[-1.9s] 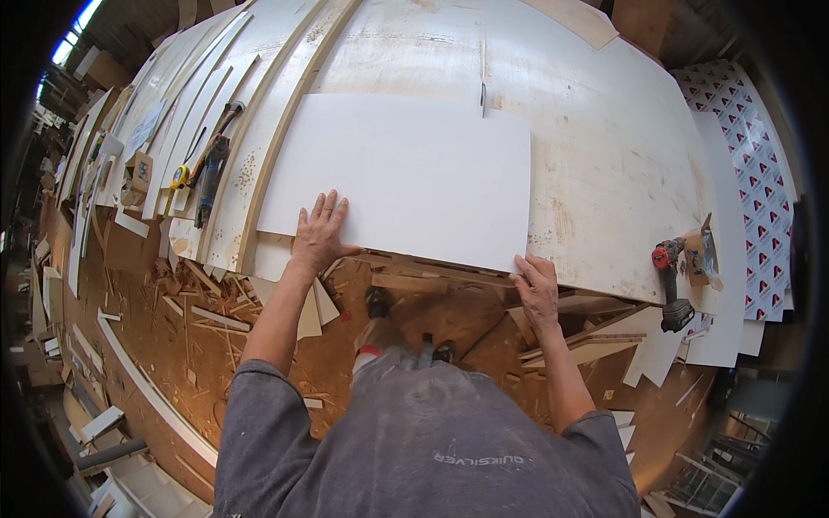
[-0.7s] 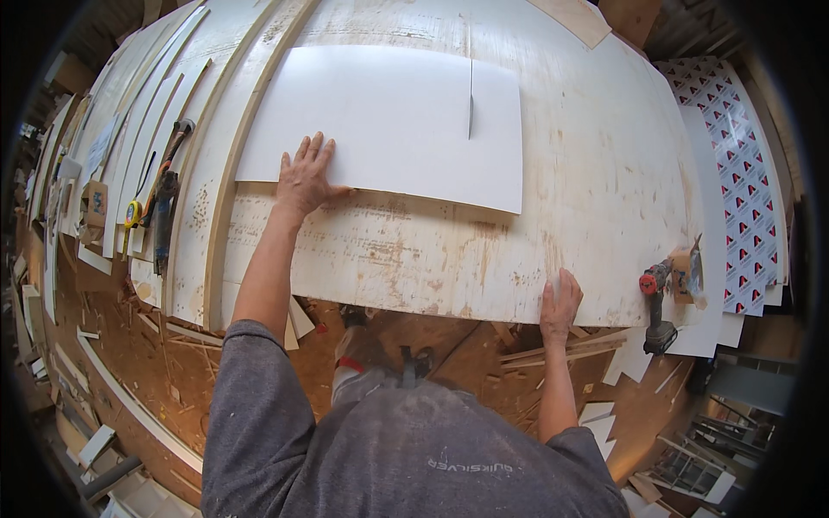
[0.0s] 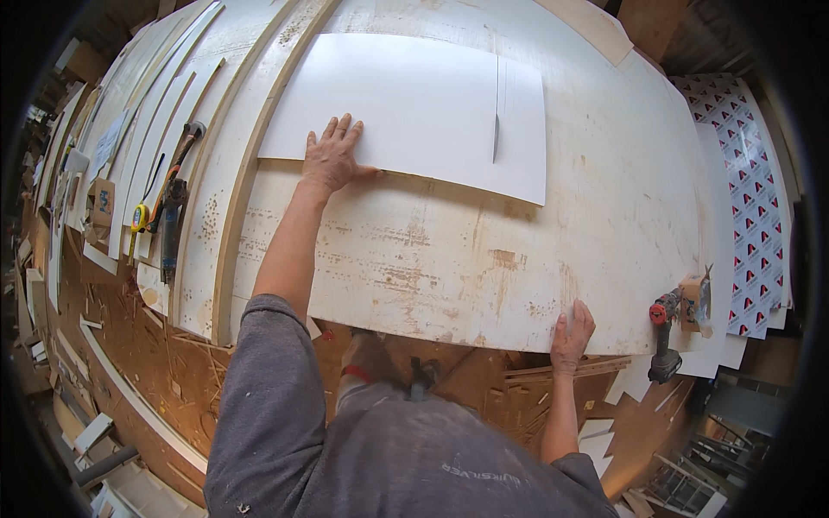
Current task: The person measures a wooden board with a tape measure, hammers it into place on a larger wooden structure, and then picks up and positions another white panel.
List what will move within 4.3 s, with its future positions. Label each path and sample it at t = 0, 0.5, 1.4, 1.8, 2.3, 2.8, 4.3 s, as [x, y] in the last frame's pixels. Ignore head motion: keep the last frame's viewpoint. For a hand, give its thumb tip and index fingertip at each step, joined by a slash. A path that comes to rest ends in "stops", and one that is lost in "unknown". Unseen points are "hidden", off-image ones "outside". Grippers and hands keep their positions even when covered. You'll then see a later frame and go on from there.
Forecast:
white laminated wooden panel: [395, 106] [400, 83] [425, 25] [439, 21] [435, 25] [430, 20] outside
left hand: [381, 178]/[359, 122] [390, 149]/[369, 96] [409, 71]/[395, 37] [435, 61]/[416, 31] [519, 42]/[515, 25] [503, 37]/[505, 33] outside

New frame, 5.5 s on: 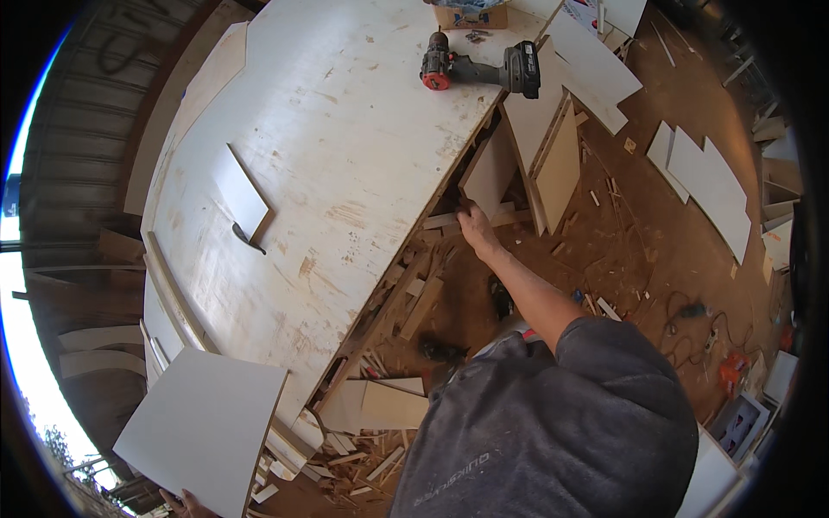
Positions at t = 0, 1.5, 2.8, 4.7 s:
white laminated wooden panel: [205, 427] [620, 409] [644, 198] [577, 200]
left hand: [178, 475]/[155, 473] [587, 465]/[622, 416] [638, 201]/[638, 177] [641, 272]/[637, 257]
right hand: [458, 207]/[457, 200] [619, 338]/[621, 322] [651, 397]/[649, 394] [638, 395]/[638, 391]

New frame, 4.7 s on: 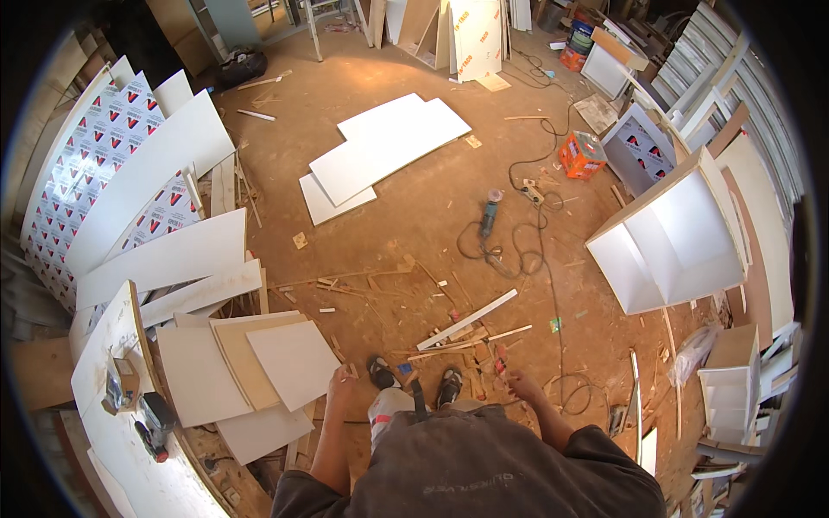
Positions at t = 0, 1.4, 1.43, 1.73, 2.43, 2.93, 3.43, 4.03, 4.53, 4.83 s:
left hand: [352, 375]/[344, 365] [565, 502]/[599, 444] [558, 460]/[577, 405] [417, 394]/[414, 388] [398, 402]/[399, 404] [380, 402]/[382, 407] [388, 402]/[389, 408] [392, 392]/[392, 393] [392, 393]/[392, 396] [394, 395]/[394, 402]
right hand: [507, 382]/[507, 373] [530, 360]/[528, 358] [531, 360]/[529, 358] [537, 364]/[534, 360] [532, 355]/[530, 353] [529, 366]/[528, 367] [529, 357]/[524, 362] stops

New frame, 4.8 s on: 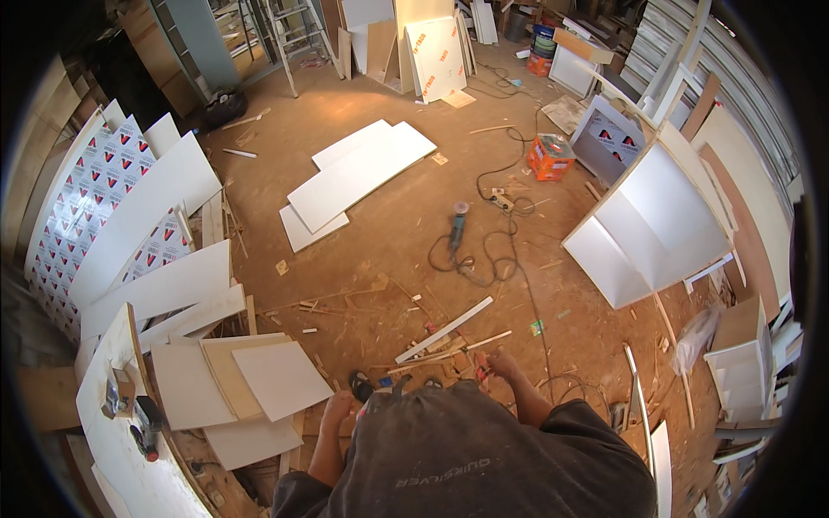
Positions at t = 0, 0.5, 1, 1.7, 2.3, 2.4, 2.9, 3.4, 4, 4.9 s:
left hand: [350, 396]/[351, 403] [350, 455]/[353, 455] [363, 465]/[369, 455] [363, 469]/[371, 457] [353, 459]/[354, 454] [341, 430]/[342, 429] [359, 407]/[361, 411] [347, 421]/[347, 417] [358, 417]/[357, 417] [360, 415]/[360, 416]
right hand: [487, 356]/[486, 363] [487, 365]/[487, 364] [486, 364]/[486, 360] [485, 374]/[484, 366] [487, 372]/[487, 371] [491, 372]/[491, 367] [493, 369]/[494, 366] [484, 360]/[482, 361] stops

